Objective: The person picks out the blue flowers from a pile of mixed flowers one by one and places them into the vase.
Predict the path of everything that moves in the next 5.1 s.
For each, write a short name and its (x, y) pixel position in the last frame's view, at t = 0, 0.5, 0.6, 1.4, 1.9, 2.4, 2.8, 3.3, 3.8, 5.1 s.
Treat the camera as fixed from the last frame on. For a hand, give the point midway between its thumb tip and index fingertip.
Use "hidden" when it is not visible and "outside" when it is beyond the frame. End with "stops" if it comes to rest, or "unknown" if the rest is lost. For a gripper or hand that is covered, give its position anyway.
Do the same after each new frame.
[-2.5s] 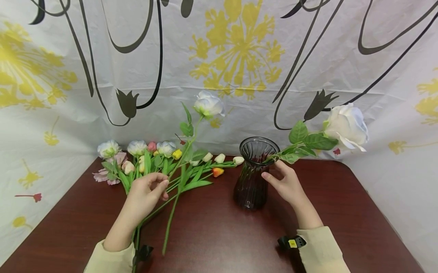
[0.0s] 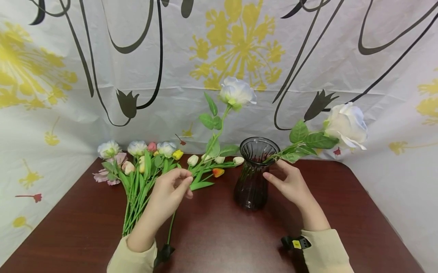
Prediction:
pale blue rose with leafy stem: (218, 135) (219, 135) (220, 135) (227, 134) (233, 131) (245, 135) (252, 139) (260, 147) (267, 152) (271, 154)
left hand: (197, 179) (198, 178) (199, 178) (205, 178) (207, 179) (211, 182) (216, 186) (224, 191) (231, 195) (238, 198)
right hand: (268, 167) (271, 166) (271, 167) (277, 170) (269, 176) (257, 175) (249, 177) (245, 178) (246, 178) (248, 181)

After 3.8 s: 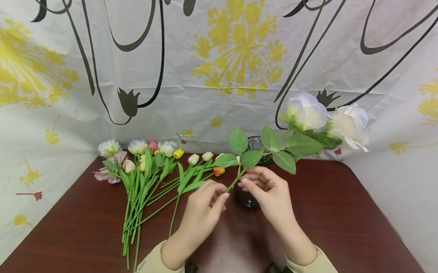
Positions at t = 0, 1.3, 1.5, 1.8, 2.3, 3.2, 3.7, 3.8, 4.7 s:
pale blue rose with leafy stem: (268, 152) (272, 154) (275, 150) (283, 147) (299, 144) (331, 146) (348, 147) (352, 147) (374, 149)
left hand: (232, 194) (239, 197) (239, 197) (240, 198) (239, 197) (239, 189) (243, 182) (244, 181) (249, 179)
right hand: (247, 177) (249, 181) (251, 179) (256, 176) (269, 170) (295, 159) (313, 154) (317, 153) (341, 150)

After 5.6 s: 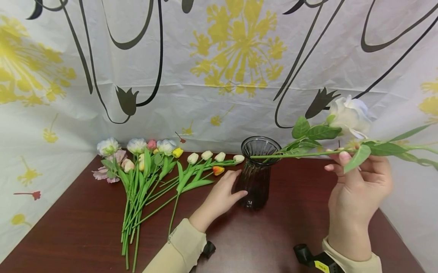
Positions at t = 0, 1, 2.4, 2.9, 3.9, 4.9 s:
pale blue rose with leafy stem: (382, 149) (372, 146) (342, 140) (326, 142) (319, 145) (307, 152)
right hand: (350, 149) (337, 149) (301, 153) (292, 155) (290, 159) (274, 162)

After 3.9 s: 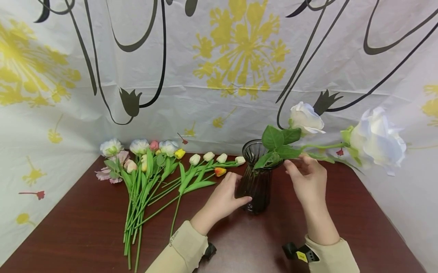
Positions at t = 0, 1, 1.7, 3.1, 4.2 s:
pale blue rose with leafy stem: (322, 147) (308, 154) stops
left hand: (250, 188) (250, 188) (250, 188) (238, 194) (177, 190)
right hand: (292, 161) (276, 164) (270, 170) stops

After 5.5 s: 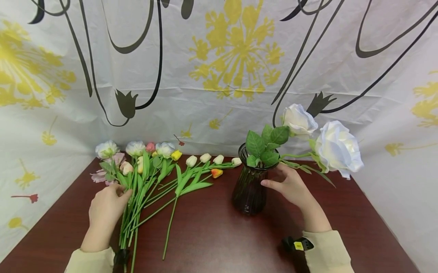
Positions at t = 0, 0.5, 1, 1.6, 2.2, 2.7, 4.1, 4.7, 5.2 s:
pale blue rose with leafy stem: (135, 165) (135, 165) (135, 165) (135, 165) (135, 166) (134, 165) (140, 155) (151, 148) (163, 143)
left hand: (132, 191) (131, 204) (130, 208) (125, 210) (126, 213) (125, 210) (138, 199) (144, 193) (151, 192)

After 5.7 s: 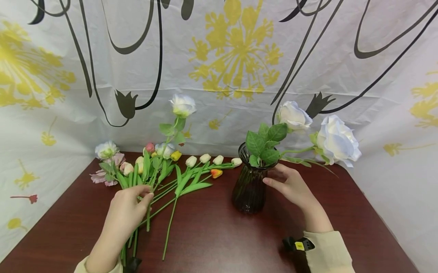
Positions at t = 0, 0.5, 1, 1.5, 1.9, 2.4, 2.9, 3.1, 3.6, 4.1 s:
pale blue rose with leafy stem: (168, 142) (171, 141) (175, 137) (185, 136) (198, 138) (223, 155) (236, 164) (243, 167) (247, 172) (250, 173)
left hand: (157, 192) (162, 191) (166, 190) (174, 193) (182, 197) (200, 208) (210, 215) (213, 218) (216, 220) (218, 222)
right hand: (268, 171) (272, 173) (271, 176) (264, 178) (256, 179) (247, 183) (242, 184) (241, 187) (236, 190) (236, 191)

